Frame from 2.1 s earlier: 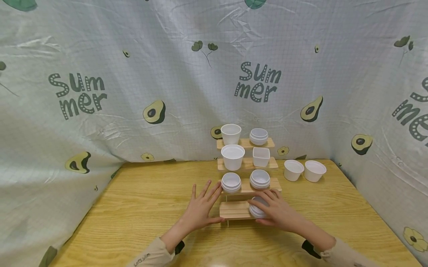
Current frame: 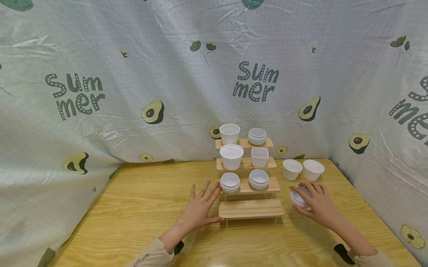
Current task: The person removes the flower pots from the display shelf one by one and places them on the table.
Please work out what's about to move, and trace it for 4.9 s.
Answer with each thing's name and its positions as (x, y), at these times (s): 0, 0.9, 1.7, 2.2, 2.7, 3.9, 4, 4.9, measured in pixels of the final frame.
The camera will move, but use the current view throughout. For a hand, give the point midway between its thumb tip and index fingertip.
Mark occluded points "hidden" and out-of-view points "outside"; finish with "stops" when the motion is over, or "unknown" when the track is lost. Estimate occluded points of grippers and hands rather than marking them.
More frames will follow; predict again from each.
small round ribbed white pot: (300, 197) (292, 186) (282, 176) (278, 173) stops
right hand: (287, 198) (283, 186) (273, 177) (272, 173) stops

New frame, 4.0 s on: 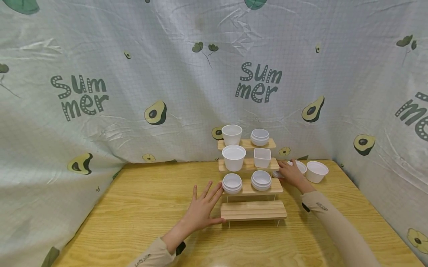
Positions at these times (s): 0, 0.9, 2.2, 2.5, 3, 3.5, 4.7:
right hand: (273, 173) (275, 172) (281, 180) (280, 181) (270, 181) (256, 181) (246, 181)

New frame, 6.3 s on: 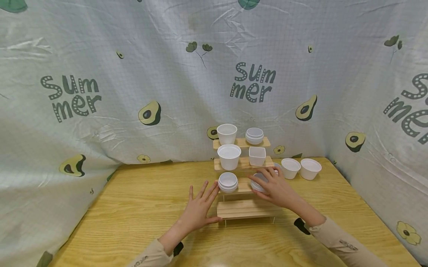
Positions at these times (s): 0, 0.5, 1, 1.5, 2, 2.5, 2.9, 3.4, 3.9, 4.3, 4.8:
small round ribbed white pot: (260, 182) (264, 184) (270, 187) (279, 188) (288, 186) (292, 186) (293, 185) (291, 186) (285, 186) stops
right hand: (247, 184) (251, 186) (257, 189) (266, 188) (274, 187) (279, 187) (281, 185) (281, 188) (276, 188) stops

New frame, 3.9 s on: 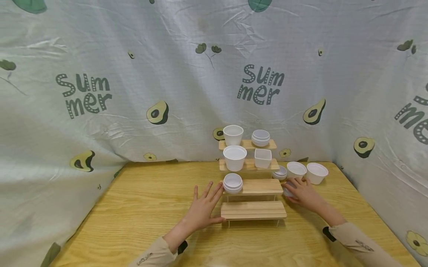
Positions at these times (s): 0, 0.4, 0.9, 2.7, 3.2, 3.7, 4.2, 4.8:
right hand: (281, 191) (280, 192) (279, 191) (283, 188) (274, 184) (262, 174) (256, 165) (253, 162)

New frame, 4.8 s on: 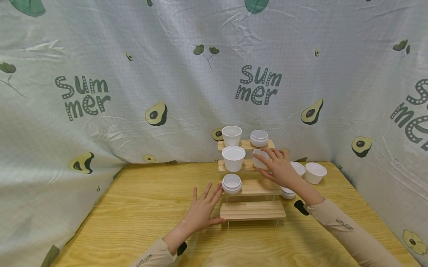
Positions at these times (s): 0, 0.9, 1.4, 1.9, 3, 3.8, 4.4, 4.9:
square white pot: (261, 159) (262, 159) (266, 161) (270, 165) (285, 179) (300, 187) (308, 189) (308, 188)
right hand: (252, 163) (251, 162) (254, 164) (257, 168) (272, 181) (289, 189) (296, 191) (297, 190)

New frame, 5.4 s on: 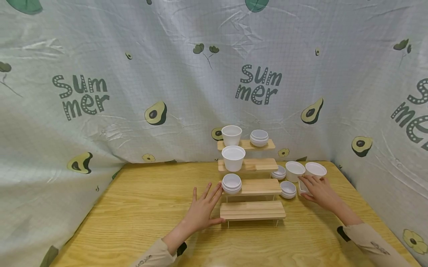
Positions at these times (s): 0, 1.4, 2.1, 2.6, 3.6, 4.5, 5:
right hand: (297, 186) (296, 186) (299, 186) (294, 185) (264, 185) (234, 186) (226, 186)

